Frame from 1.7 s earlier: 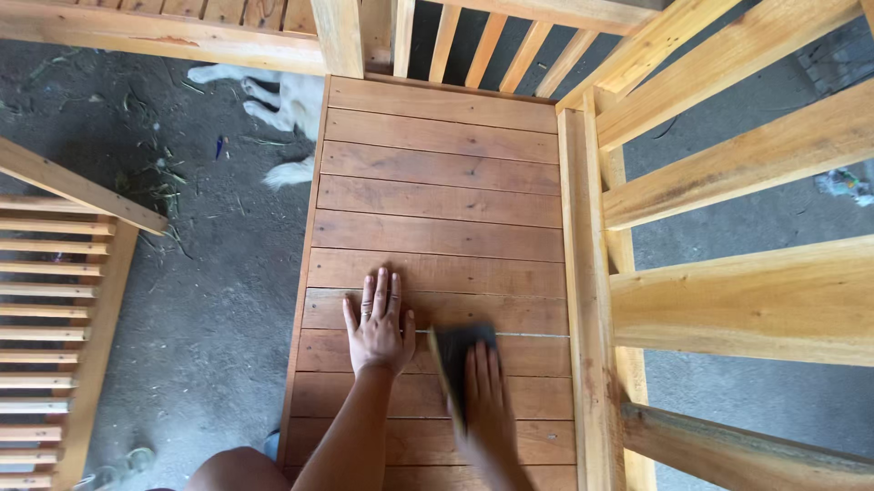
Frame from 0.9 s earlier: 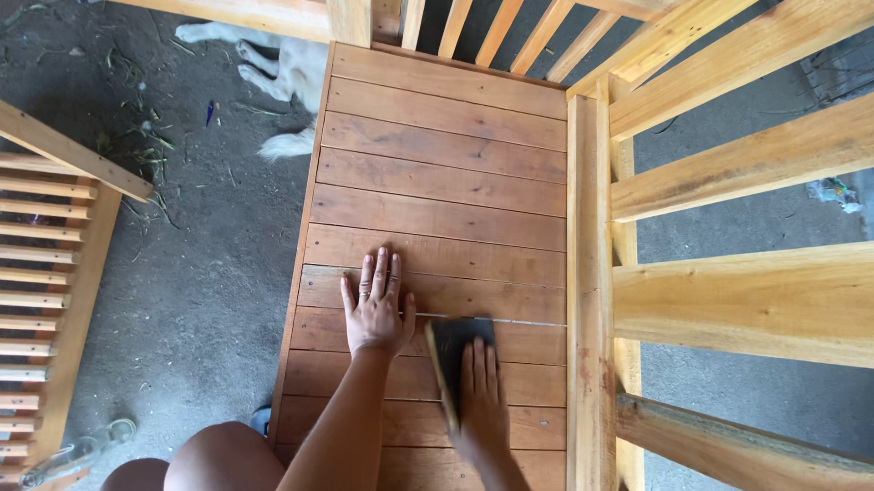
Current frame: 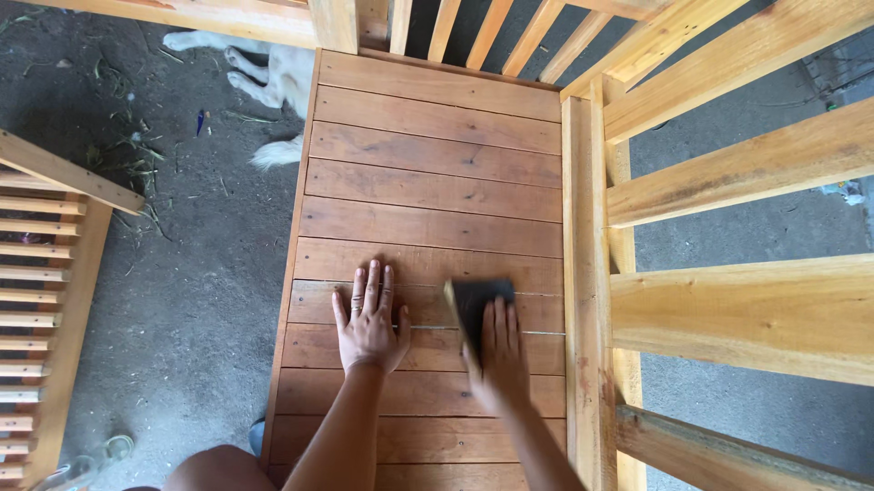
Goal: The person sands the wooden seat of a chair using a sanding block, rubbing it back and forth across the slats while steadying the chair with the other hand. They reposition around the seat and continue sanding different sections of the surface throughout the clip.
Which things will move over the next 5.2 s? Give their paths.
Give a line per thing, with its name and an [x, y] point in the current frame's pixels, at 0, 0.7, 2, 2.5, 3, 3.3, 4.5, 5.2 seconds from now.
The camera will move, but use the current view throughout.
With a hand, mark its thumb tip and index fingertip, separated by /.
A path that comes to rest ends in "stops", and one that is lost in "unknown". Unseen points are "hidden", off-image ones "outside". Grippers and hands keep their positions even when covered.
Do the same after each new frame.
folded dark sandpaper: [479, 316] [475, 350] [489, 250] [525, 197] [500, 363] [526, 204] [475, 322] [452, 192]
left hand: [403, 310]/[385, 265] [403, 308]/[387, 265] [404, 306]/[386, 261] [401, 311]/[384, 265] [403, 307]/[385, 263] [404, 312]/[385, 266] [392, 295]/[383, 255] [393, 294]/[384, 255]
right hand: [463, 340]/[491, 301] [459, 378]/[491, 336] [467, 281]/[497, 244] [501, 211]/[536, 185] [481, 391]/[514, 349] [502, 223]/[536, 193] [457, 350]/[479, 310] [430, 212]/[455, 170]

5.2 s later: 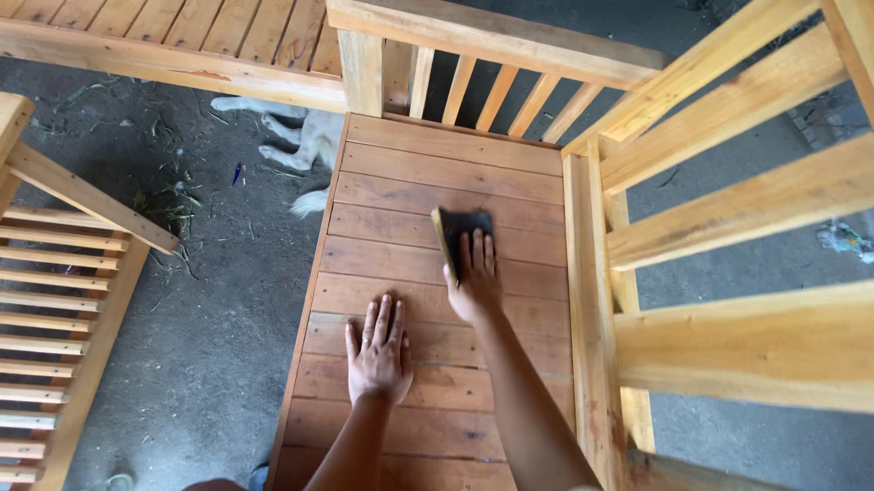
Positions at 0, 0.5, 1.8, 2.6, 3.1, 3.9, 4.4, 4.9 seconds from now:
folded dark sandpaper: [463, 241] [449, 382] [410, 362] [410, 378] [439, 271] [423, 291] [431, 278] [363, 386]
left hand: [405, 338]/[398, 300] [408, 354]/[389, 311] [433, 399]/[422, 346] [425, 420]/[421, 366] [461, 300]/[451, 255] [438, 322]/[439, 274] [448, 305]/[446, 260] [373, 427]/[378, 374]
right hand: [443, 259]/[467, 222] [423, 396]/[443, 363] [475, 328]/[489, 300] [467, 346]/[494, 319] [475, 348]/[502, 319] [466, 345]/[493, 317] [472, 356]/[490, 323] [459, 336]/[493, 311]

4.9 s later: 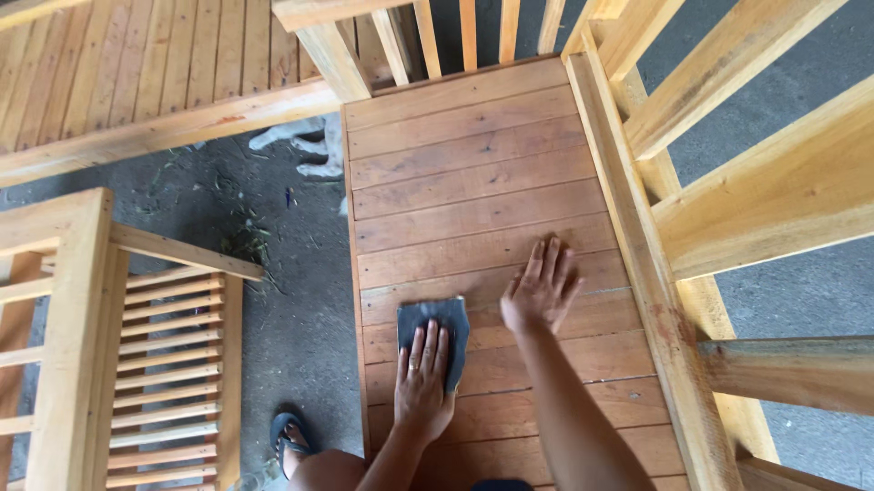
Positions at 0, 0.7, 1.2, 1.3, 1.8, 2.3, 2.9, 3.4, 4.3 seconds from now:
folded dark sandpaper: [433, 341] [415, 237] [373, 267] [359, 219] [373, 337] [365, 300] [367, 275] [356, 212] [377, 349]
left hand: [453, 376]/[443, 326] [446, 256]/[421, 221] [403, 285]/[378, 249] [388, 230]/[361, 196] [403, 358]/[371, 323] [378, 322]/[355, 289] [375, 299]/[363, 268] [371, 233]/[360, 208] [408, 371]/[379, 335]
right hand: [514, 273]/[542, 239] [494, 272]/[527, 241] [458, 273]/[475, 236] [457, 275]/[474, 238] [455, 271]/[474, 233] [458, 269]/[476, 233] [460, 272]/[478, 235] [461, 272]/[479, 234] [455, 267]/[474, 230]

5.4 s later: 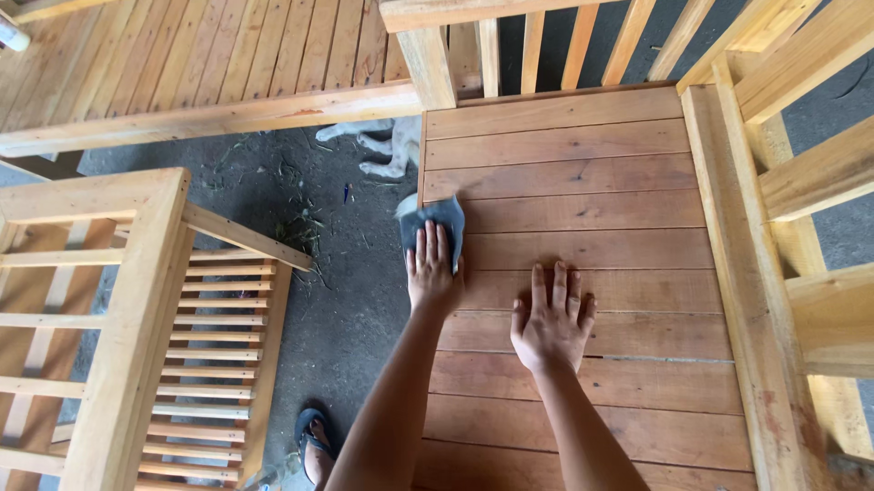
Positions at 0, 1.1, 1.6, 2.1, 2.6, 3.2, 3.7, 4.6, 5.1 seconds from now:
folded dark sandpaper: [432, 235] [449, 351] [452, 308] [447, 228] [450, 265] [434, 303] [424, 309] [424, 278] [485, 308]
left hand: [462, 254]/[438, 221] [473, 380]/[451, 335] [476, 339]/[454, 290] [479, 249]/[453, 211] [474, 285]/[453, 245] [459, 329]/[437, 286] [450, 333]/[425, 291] [443, 304]/[421, 267] [511, 340]/[491, 294]
right hand: [518, 302]/[540, 266] [518, 302]/[537, 266] [517, 304]/[538, 267] [517, 307]/[537, 269] [528, 317]/[544, 267] [522, 318]/[541, 267] [526, 316]/[541, 265] [526, 312]/[539, 270] [540, 289]/[552, 246]

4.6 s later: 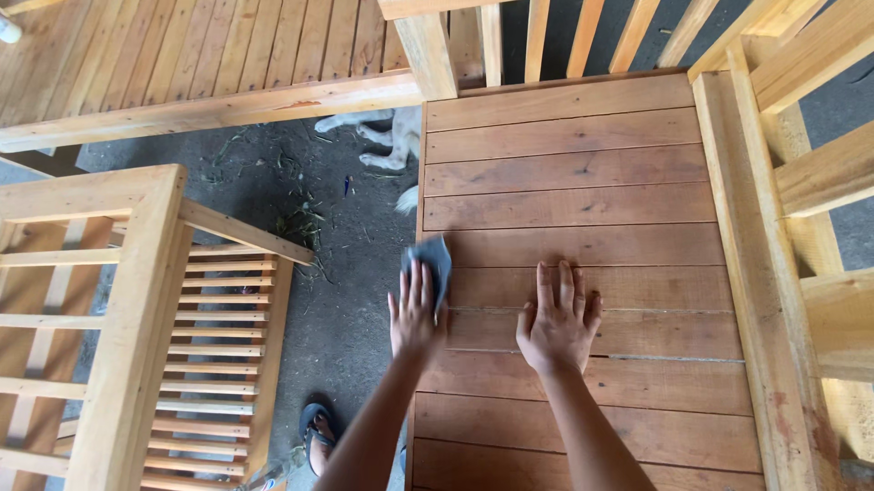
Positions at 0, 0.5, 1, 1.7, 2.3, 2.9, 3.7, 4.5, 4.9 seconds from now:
folded dark sandpaper: [426, 273] [489, 302] [527, 331] [563, 360] [539, 202] [537, 291] [569, 304] [541, 315] [622, 357]
left hand: [446, 298]/[423, 261] [515, 335]/[495, 289] [510, 308]/[531, 301] [441, 274]/[427, 265] [455, 294]/[440, 296] [450, 301]/[442, 302] [446, 301]/[440, 304] [445, 293]/[439, 298] [445, 294]/[438, 298]
right hand: [530, 307]/[543, 264] [545, 283]/[557, 239] [540, 426]/[522, 322] [531, 383]/[532, 323] [482, 208]/[494, 169] [488, 291]/[493, 251] [517, 309]/[524, 268] [548, 337]/[525, 320] [662, 387]/[684, 354]

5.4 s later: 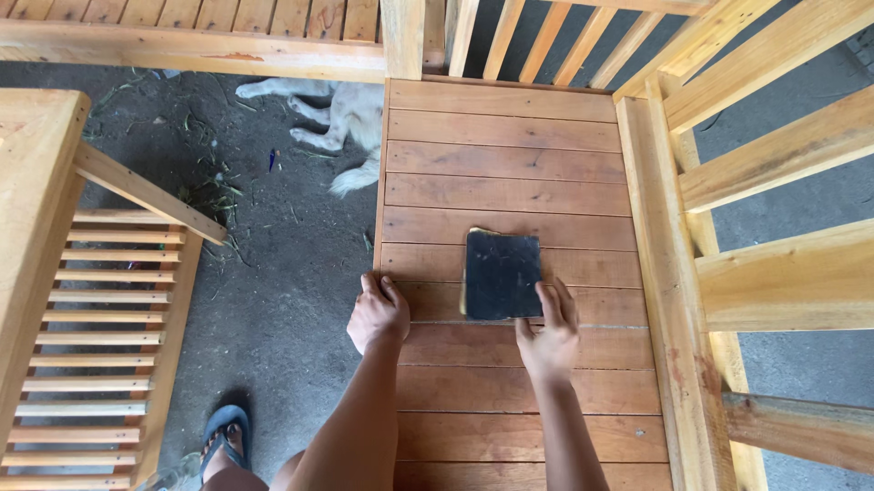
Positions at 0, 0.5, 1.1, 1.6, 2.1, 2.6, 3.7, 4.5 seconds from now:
folded dark sandpaper: [503, 276] [526, 258] [521, 253] [500, 257] [501, 257] [503, 258] [464, 268] [449, 270]
right hand: [519, 310]/[534, 280] [502, 299]/[524, 239] [511, 272]/[511, 268] [471, 307]/[490, 255] [481, 297]/[477, 253] [470, 295]/[448, 260] [432, 302]/[457, 287] [448, 315]/[439, 265]

